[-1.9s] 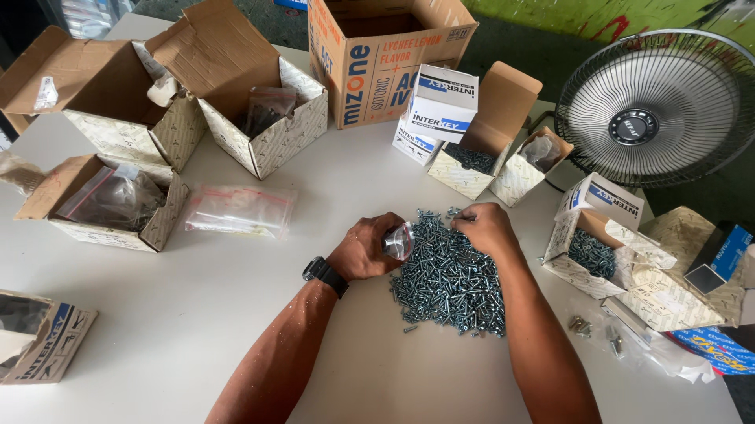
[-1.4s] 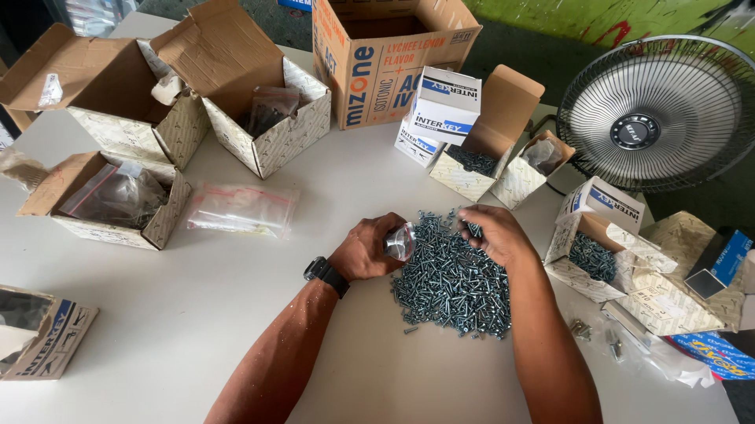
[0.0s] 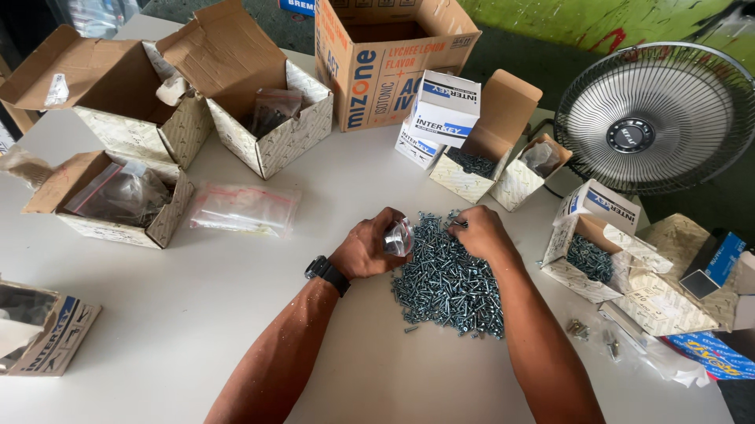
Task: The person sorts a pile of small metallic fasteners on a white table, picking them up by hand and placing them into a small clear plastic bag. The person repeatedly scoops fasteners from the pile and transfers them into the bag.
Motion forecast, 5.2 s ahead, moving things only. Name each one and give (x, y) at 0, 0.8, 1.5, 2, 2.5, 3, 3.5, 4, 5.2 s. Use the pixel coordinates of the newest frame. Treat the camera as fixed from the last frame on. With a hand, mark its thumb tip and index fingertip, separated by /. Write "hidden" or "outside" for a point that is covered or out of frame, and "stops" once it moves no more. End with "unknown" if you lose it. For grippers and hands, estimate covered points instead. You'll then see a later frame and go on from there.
small clear plastic bag: (399, 239) (400, 240) (401, 241) (400, 232) (390, 228) (396, 221) (391, 241) (403, 218) (396, 226)
handful of bluish metal screws: (458, 221) (419, 234) (409, 237) (401, 236) (392, 235) (382, 233) (372, 251) (390, 228) (376, 229)
left hand: (408, 260)/(405, 225) (410, 259)/(406, 224) (409, 260)/(406, 228) (410, 257)/(400, 220) (407, 251)/(401, 214) (385, 221)/(395, 208) (377, 195)/(406, 229) (375, 198)/(394, 201) (386, 241)/(383, 211)
right hand: (450, 231)/(452, 226) (429, 243)/(402, 225) (428, 243)/(408, 216) (419, 235)/(400, 216) (394, 231)/(389, 214) (418, 186)/(417, 175) (420, 239)/(424, 229) (420, 196)/(420, 195) (450, 219)/(444, 209)

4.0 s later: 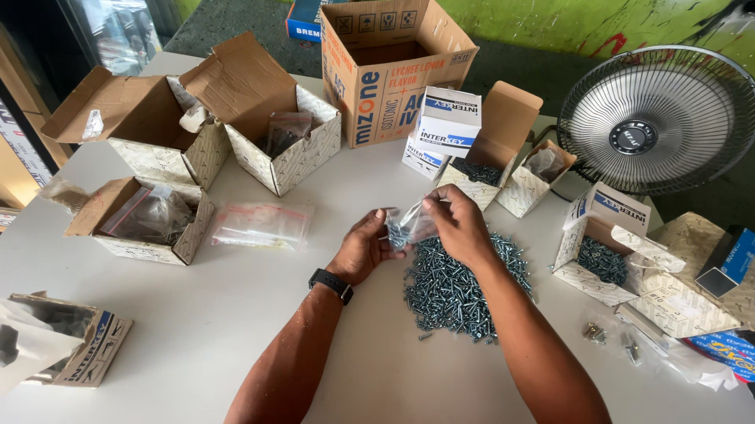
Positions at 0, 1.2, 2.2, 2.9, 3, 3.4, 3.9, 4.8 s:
small clear plastic bag: (409, 226) (404, 235) (403, 234) (401, 234) (400, 232) (402, 230) (391, 225) (397, 230)
left hand: (381, 209)/(400, 211) (395, 250)/(390, 222) (409, 250)/(402, 219) stops
right hand: (424, 204)/(423, 204) (456, 226)/(450, 216) (429, 248)/(428, 247) (420, 230)/(418, 223) (417, 229)/(415, 222) (419, 231)/(416, 213) (431, 250)/(433, 249) (430, 310)/(439, 262)

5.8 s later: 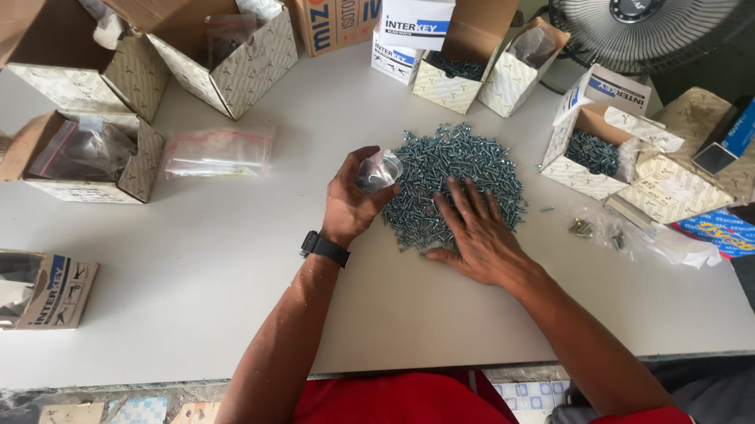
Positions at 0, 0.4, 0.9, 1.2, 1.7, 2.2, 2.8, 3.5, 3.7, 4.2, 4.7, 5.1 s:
small clear plastic bag: (379, 172) (385, 179) (388, 179) (390, 180) (394, 183) (392, 179) (393, 182) (386, 186) (389, 193) (389, 194) stops
left hand: (397, 191)/(377, 153) (404, 199)/(386, 153) (409, 199)/(396, 156) (411, 199)/(395, 159) (414, 200)/(407, 157) (411, 196)/(401, 148) (412, 198)/(401, 154) (413, 198)/(387, 152) (413, 210)/(397, 164) (412, 213)/(394, 179) (413, 216)/(398, 178) (414, 219)/(404, 179)
right hand: (425, 256)/(436, 196) (446, 220)/(468, 171) (434, 224)/(449, 177) (453, 218)/(460, 180) (447, 206)/(445, 196) (465, 195)/(465, 188) (461, 208)/(459, 200) (473, 204)/(472, 195) (476, 200)/(470, 187) (460, 208)/(447, 203) (460, 205)/(454, 194) (415, 198)/(407, 190)

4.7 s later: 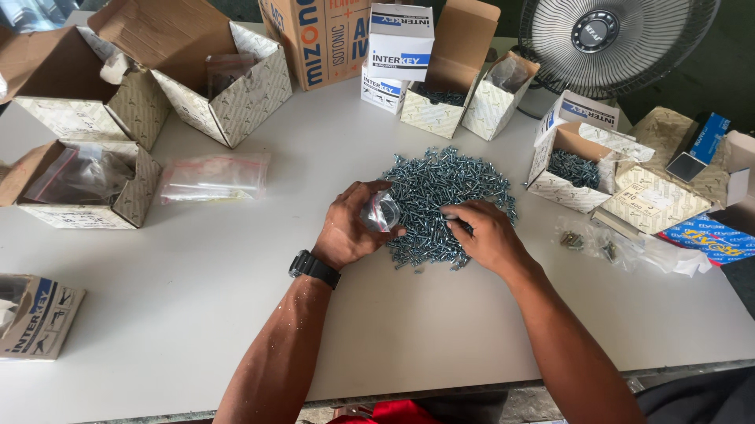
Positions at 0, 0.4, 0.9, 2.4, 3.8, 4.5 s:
small bunch of metal screws: hidden hidden hidden (486, 212) (468, 220) (465, 216)
right hand: (450, 221)/(444, 211) (405, 210)/(397, 202) (442, 231)/(442, 215) (466, 215)/(470, 212) (458, 217)/(456, 213) (448, 221)/(453, 210)

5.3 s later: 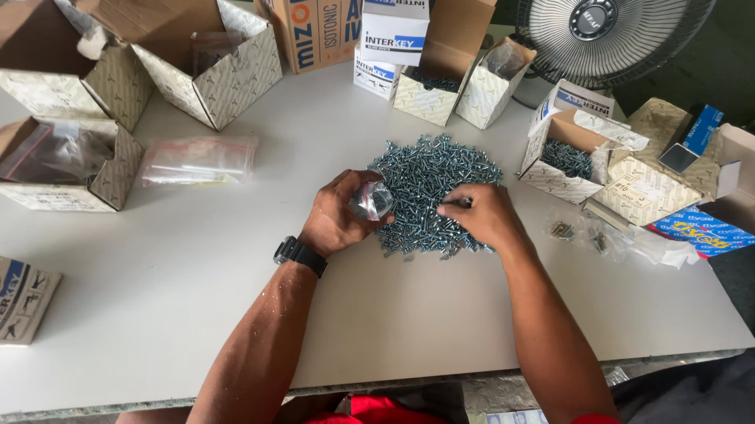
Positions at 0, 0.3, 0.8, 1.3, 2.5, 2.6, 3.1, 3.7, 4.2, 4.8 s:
small bunch of metal screws: (458, 203) (459, 207) (474, 208) (462, 207) (487, 210) (487, 211) (514, 201) (509, 210) (503, 209) (523, 208)
right hand: (444, 207)/(444, 202) (446, 208)/(447, 204) (465, 190)/(459, 192) (451, 213)/(452, 207) (468, 218)/(474, 216) (469, 222)/(476, 217) (510, 180)/(500, 186) (488, 215)/(494, 211) (492, 211)/(494, 207) (505, 209)/(507, 208)

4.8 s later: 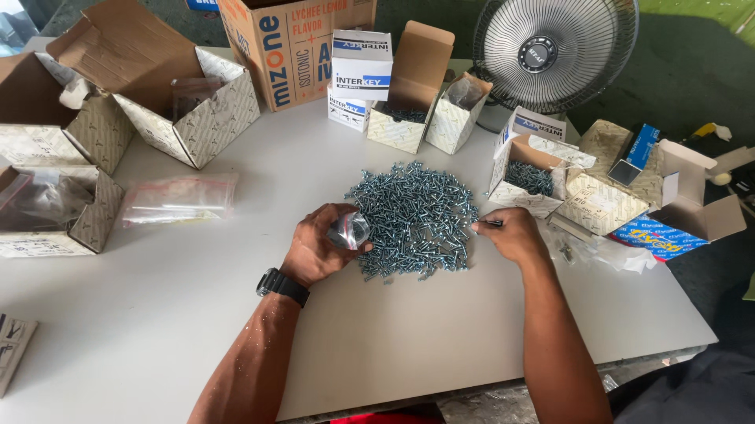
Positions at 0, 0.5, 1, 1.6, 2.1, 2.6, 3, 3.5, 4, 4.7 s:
small clear plastic bag: (349, 230) (348, 229) (348, 229) (347, 233) (348, 230) (348, 231) (348, 231) (333, 220) (347, 228) (345, 225)
small bunch of metal screws: (491, 224) (489, 218) (469, 221) (466, 226) (478, 221) (464, 221) (463, 220) (492, 221) (475, 225) (473, 225)
left hand: (369, 246)/(356, 214) (368, 242)/(356, 213) (371, 243)/(358, 210) (371, 247)/(357, 212) (371, 248)/(359, 214) (371, 246)/(359, 211) (369, 243)/(359, 208) (359, 231)/(339, 200) (369, 240)/(355, 203) (366, 238)/(350, 209)
right hand: (474, 225)/(476, 224) (473, 218)/(473, 218) (457, 223)/(456, 217) (456, 224)/(454, 222) (465, 202)/(465, 203) (452, 223)/(455, 219) (445, 222)/(451, 223) (474, 225)/(475, 226) (463, 223)/(464, 223) (457, 228)/(461, 228)

